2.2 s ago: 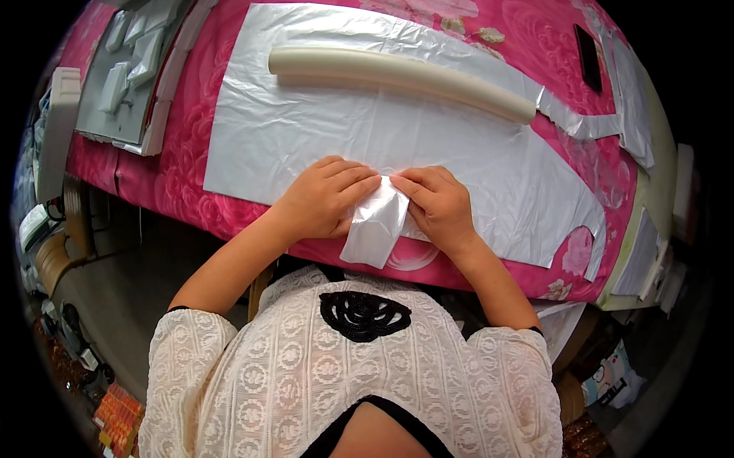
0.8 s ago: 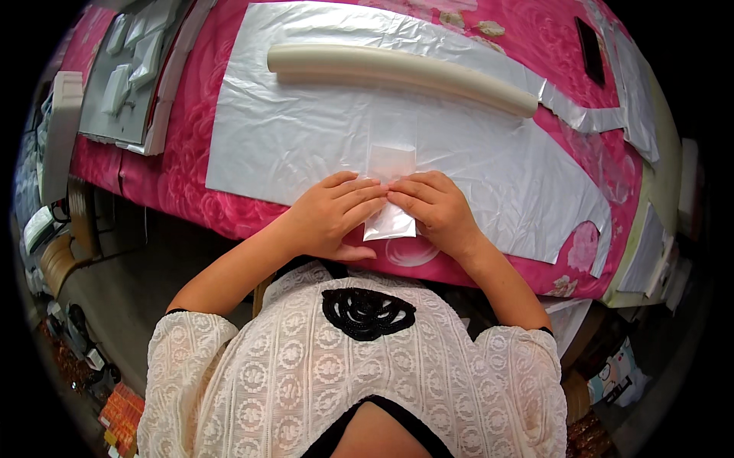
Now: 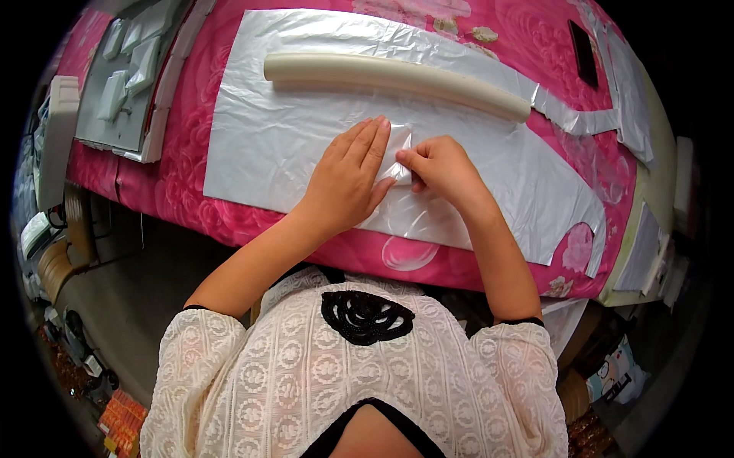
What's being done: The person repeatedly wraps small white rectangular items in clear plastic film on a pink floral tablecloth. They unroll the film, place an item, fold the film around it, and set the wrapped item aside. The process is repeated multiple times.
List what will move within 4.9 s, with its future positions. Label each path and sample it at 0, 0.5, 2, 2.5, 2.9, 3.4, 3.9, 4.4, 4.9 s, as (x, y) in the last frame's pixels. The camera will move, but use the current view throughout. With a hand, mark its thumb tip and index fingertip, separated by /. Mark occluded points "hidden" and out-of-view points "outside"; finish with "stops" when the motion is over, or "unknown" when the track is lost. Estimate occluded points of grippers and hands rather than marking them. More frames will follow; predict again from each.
cream cylindrical roller: (399, 76) (399, 76) (399, 76) (395, 145) (442, 161) (471, 176) (480, 179) (480, 187) (478, 188)
folded white plastic apron: (395, 164) (393, 160) outside outside stops
thin white plastic apron: (384, 119) (384, 119) (384, 119) (384, 119) (384, 119) (560, 219) (408, 151) (374, 126) (397, 133)
left hand: (388, 182)/(382, 119) (408, 203)/(388, 127) (289, 227)/(287, 200) (382, 220)/(379, 160) (445, 218)/(462, 161) (473, 236)/(497, 193) (384, 159)/(383, 164) (288, 124)/(291, 123) (463, 184)/(486, 150)
right hand: (400, 155)/(410, 177) (409, 184)/(427, 169) outside (432, 206)/(440, 168) (556, 209)/(568, 191) (584, 227)/(589, 227) (441, 274)/(469, 259) (443, 278)/(458, 279) (445, 284)/(457, 284)

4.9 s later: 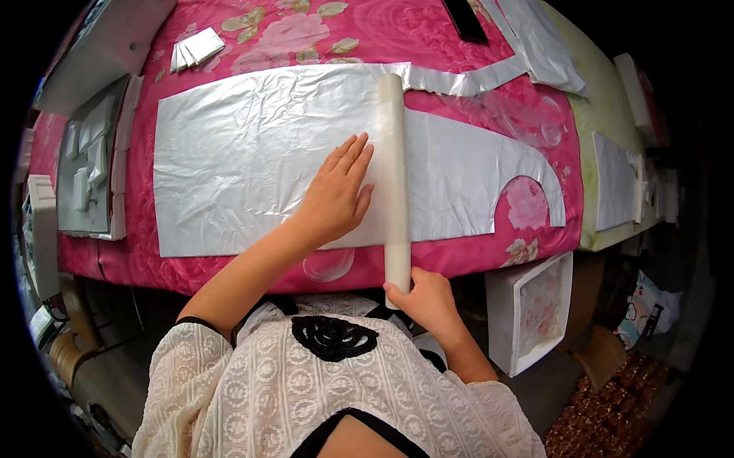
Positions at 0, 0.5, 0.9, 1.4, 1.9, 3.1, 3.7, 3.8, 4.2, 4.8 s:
cream cylindrical roller: (395, 187) (389, 189) (389, 189) (389, 189) (395, 184) (247, 193) (209, 199) (216, 183) (268, 175) (270, 243)
thin white plastic apron: (298, 164) (298, 167) (302, 165) (289, 168) (291, 166) (279, 161) (252, 162) (261, 156) (303, 147) (294, 209)
left hand: (362, 186)/(369, 147) (372, 188)/(371, 147) (372, 187)/(370, 146) (373, 187)/(370, 147) (378, 192)/(380, 149) (201, 285)/(189, 259) (186, 306)/(219, 267) (198, 295)/(229, 261) (218, 262)/(248, 242) (237, 313)/(267, 314)
right hand: (385, 286)/(405, 283) (388, 145)/(399, 162) (436, 67)/(423, 67) (253, 63)/(254, 45) (321, 192)/(314, 139) (206, 204)/(185, 182) (152, 152)/(166, 132) (154, 144)/(169, 123) (218, 160)/(237, 137) (305, 110)/(309, 117)

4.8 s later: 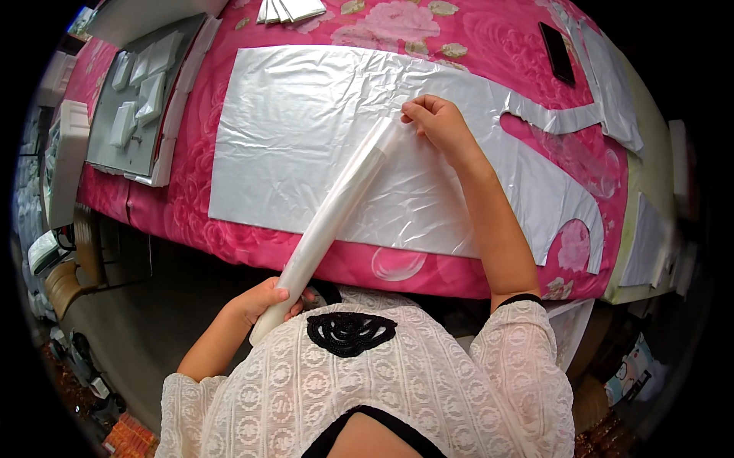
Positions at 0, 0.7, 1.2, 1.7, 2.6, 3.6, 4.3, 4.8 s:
cream cylindrical roller: (327, 226) (297, 272) (366, 202) (388, 186) (413, 201) (401, 83) stops
thin white plastic apron: (346, 192) (427, 144) (401, 152) (403, 147) (389, 157) (382, 223) (387, 206) (390, 178)
left hand: (285, 294)/(311, 298) (255, 315)/(276, 314) (329, 213)/(334, 181) (368, 274)/(388, 219) (385, 289)/(396, 238) (368, 275)/(371, 264) (364, 203)/(370, 172) (390, 226)/(387, 170)
right hand: (403, 101)/(402, 109) (483, 83)/(482, 87) (433, 80)/(437, 84) (434, 71)/(435, 68) (436, 214)/(429, 184) (398, 221)/(377, 201) (404, 184)/(400, 182) (402, 175)/(414, 161)

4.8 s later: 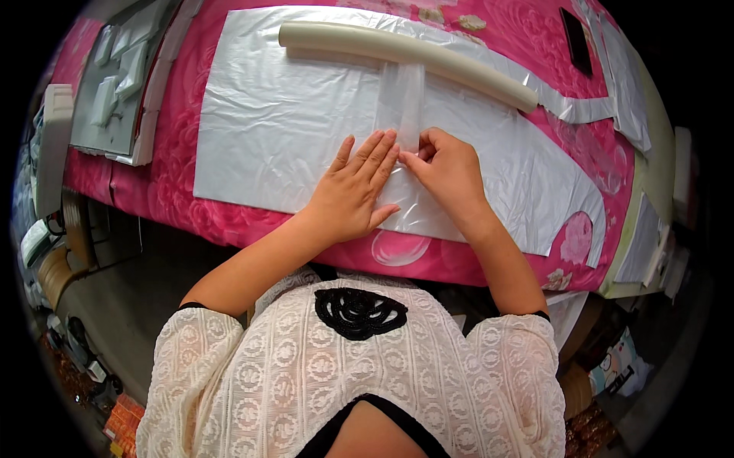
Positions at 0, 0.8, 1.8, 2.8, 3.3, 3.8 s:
thin white plastic apron: (396, 155) (398, 163) (393, 158) (392, 182) (390, 196) (389, 180)
left hand: (393, 206)/(394, 146) (378, 202)/(380, 185) (395, 173)/(417, 110) (365, 223)/(370, 219) (369, 231)/(373, 217) (368, 200)/(372, 150)
right hand: (410, 152)/(423, 138) (417, 170)/(403, 150) (367, 266)/(353, 218) (423, 196)/(399, 178) (409, 202)/(396, 191) (409, 193)/(407, 183)

